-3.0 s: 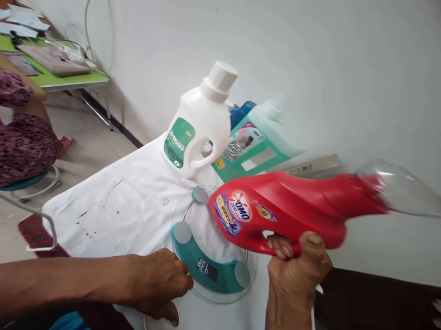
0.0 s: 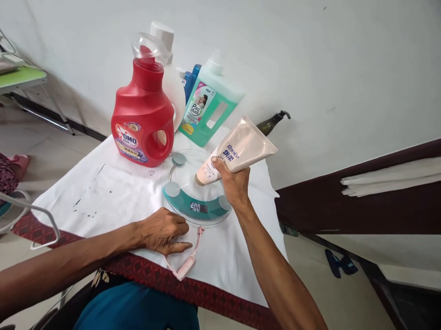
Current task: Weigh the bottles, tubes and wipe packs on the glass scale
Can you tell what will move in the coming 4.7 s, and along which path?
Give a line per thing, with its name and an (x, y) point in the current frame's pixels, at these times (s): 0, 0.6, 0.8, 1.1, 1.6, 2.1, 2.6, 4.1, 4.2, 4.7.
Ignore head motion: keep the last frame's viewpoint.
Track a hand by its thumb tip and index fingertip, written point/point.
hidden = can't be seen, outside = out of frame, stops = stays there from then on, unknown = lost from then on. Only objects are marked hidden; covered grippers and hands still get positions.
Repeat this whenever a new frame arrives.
beige Rejoice tube: (238, 151) (240, 150) (240, 150) (240, 150) (240, 150) (240, 150) (240, 150) (195, 110) stops
pink smartwatch: (186, 266) (181, 269) (182, 274) (193, 254) (195, 246) stops
round glass scale: (198, 188) (198, 188) (198, 188) (198, 188) (198, 188) (201, 188) (210, 202) stops
left hand: (189, 246)/(177, 239) (169, 252)/(173, 242) (167, 244)/(171, 241) (172, 230)/(169, 235) (170, 191)/(157, 197) (174, 182)/(162, 188) (181, 192)/(171, 199) (166, 180)/(165, 189) stops
right hand: (212, 156)/(216, 160) (215, 250)/(203, 240) (208, 253)/(199, 254) (213, 247)/(212, 256) (238, 204)/(235, 210) (236, 186)/(231, 192) (247, 193)/(243, 208) (192, 108)/(193, 118) (190, 108)/(190, 115) (266, 124)/(287, 124)

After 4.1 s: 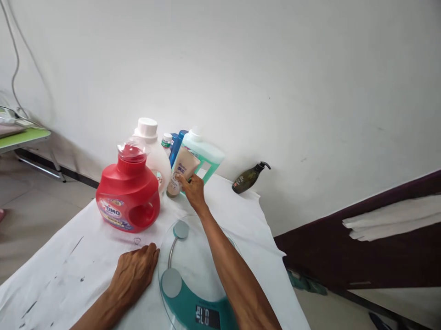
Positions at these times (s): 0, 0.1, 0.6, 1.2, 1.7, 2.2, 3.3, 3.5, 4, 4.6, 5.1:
dark green pump bottle: (248, 179) (248, 179) (248, 179) (253, 186) (231, 241) (225, 250) (226, 238) (226, 238) (223, 249) (187, 194) (178, 190)
left hand: (153, 251)/(152, 262) (153, 250)/(151, 261) (154, 252)/(148, 264) (157, 251)/(150, 264) (156, 251)/(148, 259) (155, 251)/(149, 256) (155, 252)/(149, 256) (156, 253)/(150, 257) (154, 266)/(150, 267) (157, 259)/(153, 264) (157, 258)/(153, 263)
right hand: (179, 171)/(181, 178) (178, 172)/(179, 176) (251, 177)/(270, 177) (253, 176)/(260, 177) (229, 236)/(229, 224) (227, 262)/(230, 237) (264, 280)/(251, 272) (261, 279)/(250, 272) (215, 249)/(228, 229) (180, 185)/(191, 175) (173, 182)/(183, 174)

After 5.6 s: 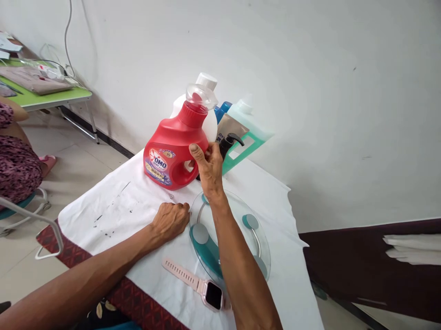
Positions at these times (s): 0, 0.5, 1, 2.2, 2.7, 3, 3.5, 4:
red OMO detergent bottle: (176, 148) (182, 148) (298, 198) (295, 217) stops
left hand: (187, 212)/(182, 215) (184, 213)/(183, 216) (188, 212)/(182, 214) (187, 211)/(180, 215) (192, 191)/(190, 193) stops
right hand: (191, 144)/(197, 149) (198, 142)/(204, 166) (347, 218)/(326, 245) (320, 257)/(287, 251) (300, 245)/(285, 251) (292, 243)/(285, 253) (286, 242)/(282, 245) (365, 269)/(309, 242)

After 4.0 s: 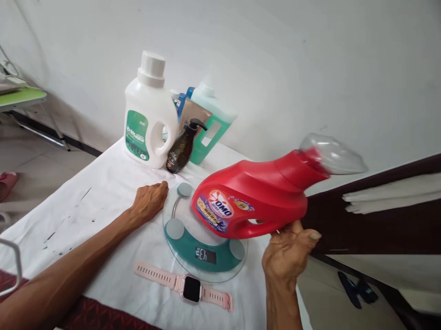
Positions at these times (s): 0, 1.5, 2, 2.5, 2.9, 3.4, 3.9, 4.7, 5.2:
mint green detergent bottle: (212, 126) (212, 126) (213, 120) (234, 129) (275, 177) (267, 197) (271, 198) stops
right hand: (319, 232)/(274, 216) (295, 141)/(287, 150) (212, 115)/(212, 132) (237, 124)/(244, 139) (291, 180)/(295, 208) (327, 226)/(284, 225) (280, 229)/(257, 234) (276, 225)/(258, 236) (308, 231)/(278, 228)

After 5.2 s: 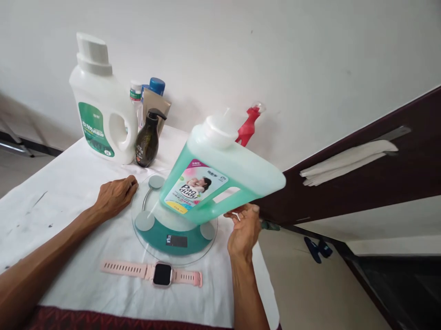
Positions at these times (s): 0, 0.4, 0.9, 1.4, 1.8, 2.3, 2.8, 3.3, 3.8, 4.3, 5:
dark green pump bottle: (147, 140) (147, 140) (147, 140) (147, 140) (147, 140) (147, 144) (187, 174) (197, 186) (206, 182) (206, 182) (197, 184)
mint green detergent bottle: (214, 176) (215, 170) (228, 128) (220, 129) (214, 129) stops
right hand: (256, 201)/(237, 204) (244, 179)/(240, 195) (252, 116)/(247, 140) (239, 121)/(231, 132) (172, 123)/(178, 125) (141, 121)/(152, 123) (184, 153)/(193, 151) (204, 182)/(212, 169) (235, 201)/(227, 210) (232, 201)/(226, 210) (181, 191)/(197, 181)

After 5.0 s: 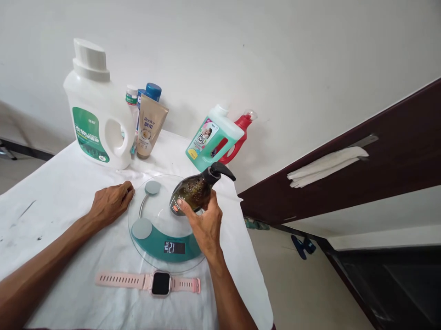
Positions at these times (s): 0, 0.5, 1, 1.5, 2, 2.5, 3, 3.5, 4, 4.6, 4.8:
dark green pump bottle: (194, 192) (237, 166) (227, 162) (247, 148) stops
white detergent bottle with green label: (99, 112) (99, 112) (99, 112) (99, 112) (101, 126) (169, 144) (205, 180) (211, 180) (211, 180) (211, 180) (207, 178)
right hand: (179, 199)/(194, 189) (225, 166)/(239, 168) (216, 163)/(230, 163) (120, 137)/(137, 129) (94, 105)/(115, 119) (182, 140)/(202, 168) (234, 189)/(232, 208) (237, 214)/(225, 225) (225, 211)/(222, 228) (251, 214)/(235, 209) (224, 194)/(223, 206)

